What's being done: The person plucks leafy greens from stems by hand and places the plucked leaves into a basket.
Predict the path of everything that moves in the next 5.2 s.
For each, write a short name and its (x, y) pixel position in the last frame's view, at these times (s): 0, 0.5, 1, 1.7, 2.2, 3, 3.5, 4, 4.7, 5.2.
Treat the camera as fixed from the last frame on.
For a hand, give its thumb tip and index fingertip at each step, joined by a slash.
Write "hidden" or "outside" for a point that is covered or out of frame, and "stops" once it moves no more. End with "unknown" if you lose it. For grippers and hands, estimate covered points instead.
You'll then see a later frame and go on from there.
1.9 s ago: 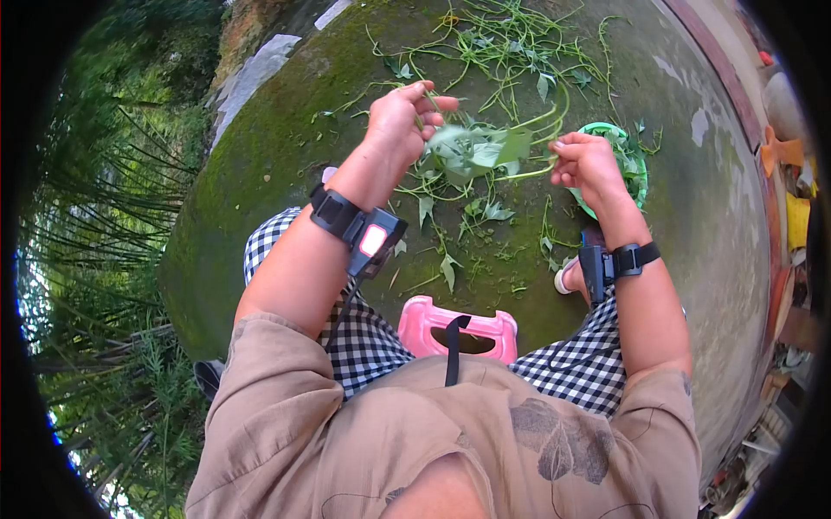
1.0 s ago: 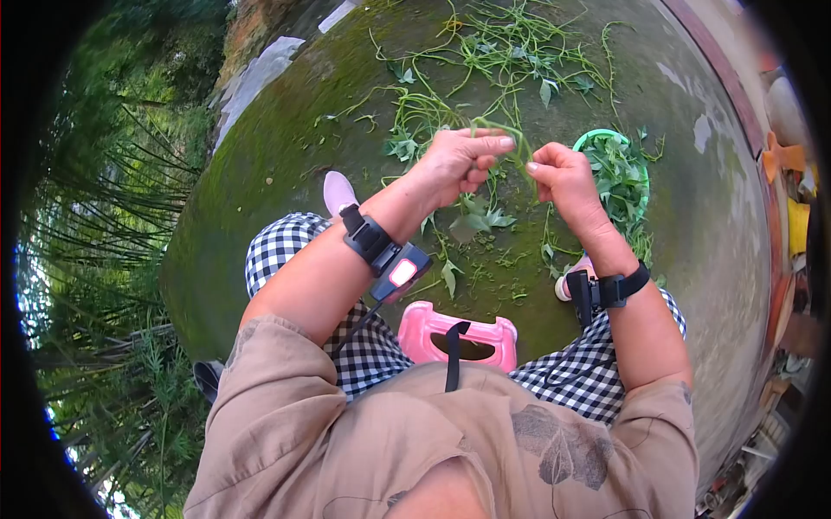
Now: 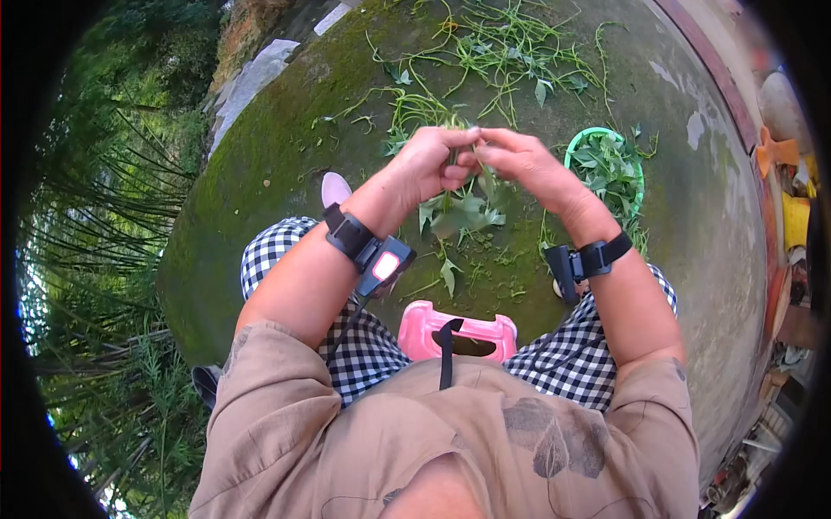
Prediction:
leafy green vine stem: (465, 188) (445, 180) (441, 213) (444, 231) (438, 173) (497, 188) (438, 185) (503, 194) (511, 205) (472, 228)
green stalk with broad leaf: (478, 201) (707, 331) (658, 345) hidden hidden hidden hidden hidden hidden hidden
left hand: (473, 130)/(480, 144) (456, 115)/(475, 118) (439, 167)/(454, 165) (465, 179)/(468, 168) (481, 195)/(480, 187) (505, 184)/(505, 188) (449, 134)/(449, 132) (513, 201)/(508, 205) (504, 207)/(498, 212) (481, 188)/(481, 190)
right hand: (484, 151)/(473, 138) (714, 316)/(706, 311) (664, 337)/(662, 335) (580, 278)/(576, 248) (513, 215)/(517, 211) (519, 207)/(523, 203) (550, 208)/(555, 203) (527, 209)/(528, 204) (557, 184)/(557, 185) (607, 187)/(612, 176)

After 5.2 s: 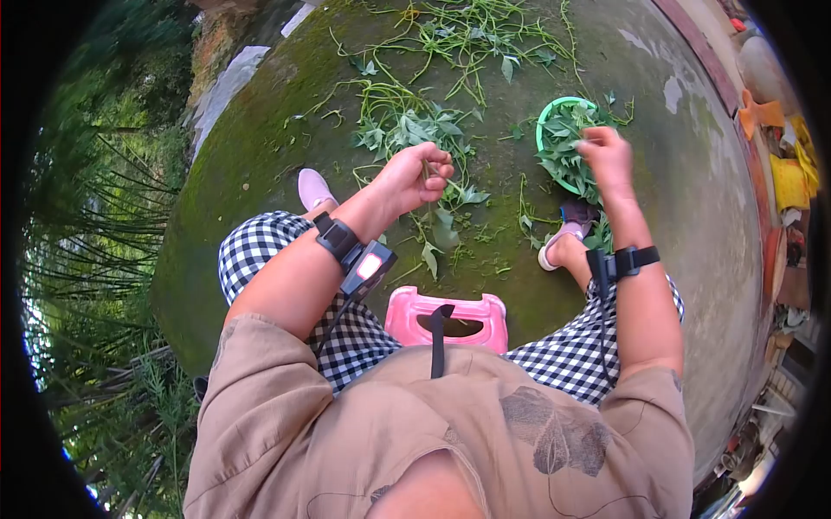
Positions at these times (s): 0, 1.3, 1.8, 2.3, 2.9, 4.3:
leafy green vine stem: (438, 197) (451, 145) (429, 107) (470, 138) (443, 132) (450, 119)
left hand: (442, 156)/(443, 158) (442, 84)/(461, 93) (395, 91)/(405, 88) (461, 148)/(461, 145) (445, 99)/(452, 99) (451, 118)/(446, 125)
right hand: (578, 143)/(583, 132) (449, 145)/(452, 153) (490, 125)/(493, 126) (488, 142)/(494, 139) (476, 123)/(482, 122) (461, 125)/(462, 124)

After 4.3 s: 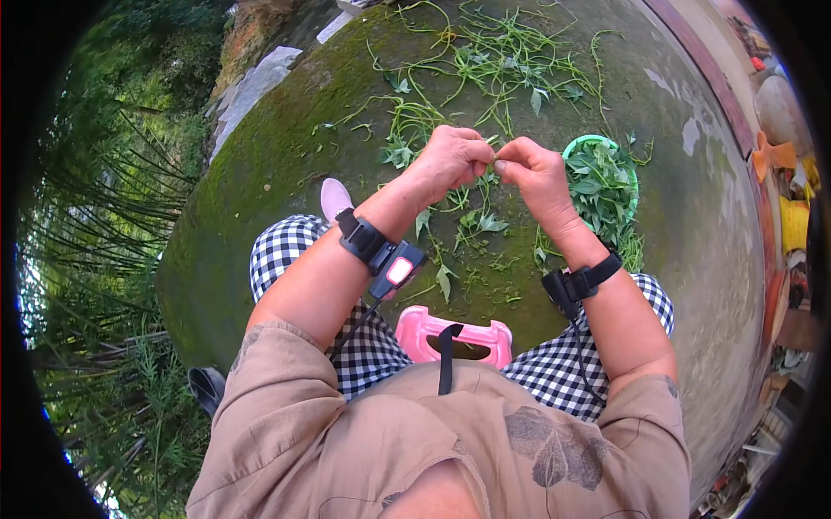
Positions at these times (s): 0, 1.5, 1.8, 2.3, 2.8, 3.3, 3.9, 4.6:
leafy green vine stem: (491, 156) (494, 199) (507, 211) (582, 194) (508, 194) (494, 212) (504, 211) (500, 193)
left hand: (492, 155)/(487, 161) (486, 160)/(507, 172) (486, 162)/(500, 172) (479, 160)/(500, 166) (476, 175)/(469, 186) (465, 208)/(471, 202) (495, 217)/(496, 213) (490, 171)/(493, 175)
right hand: (500, 163)/(501, 161) (510, 205)/(509, 214) (522, 222)/(526, 229) (589, 191)/(590, 185) (509, 206)/(514, 205) (513, 227)/(512, 224) (514, 212)/(516, 208) (517, 199)/(522, 195)

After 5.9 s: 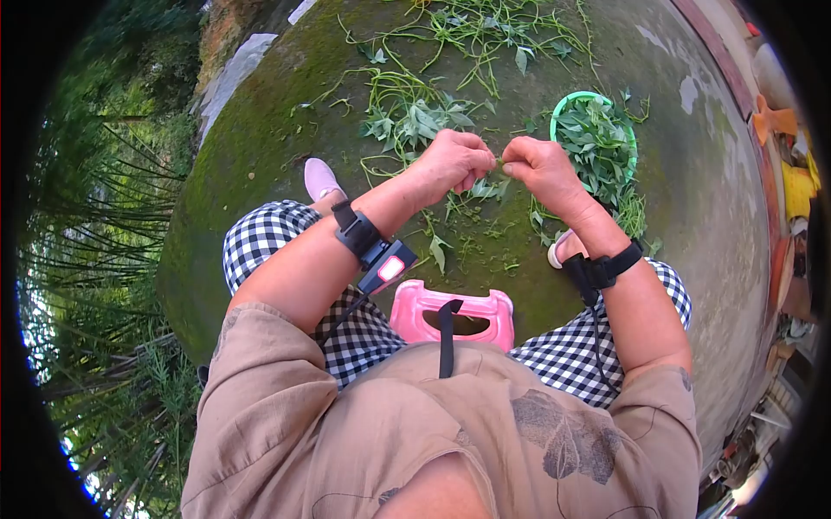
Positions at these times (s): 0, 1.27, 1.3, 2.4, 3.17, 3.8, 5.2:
leafy green vine stem: (499, 162) (491, 171) (494, 171) (490, 172) (482, 176) (625, 150) hidden
small leafy sprig: (480, 191) (480, 191) (480, 191) (480, 191) (480, 191) (480, 191) (453, 178)
left hand: (495, 161)/(491, 167) (487, 166)/(484, 173) (486, 167)/(484, 174) (487, 170)/(479, 177) (479, 175)/(474, 179) (409, 254)/(423, 243) (429, 242)/(430, 226)
right hand: (509, 168)/(509, 160) (501, 170)/(500, 166) (502, 170)/(500, 166) (496, 171)/(495, 168) (488, 172)/(486, 167) (628, 132)/(631, 130) (459, 193)/(461, 184)

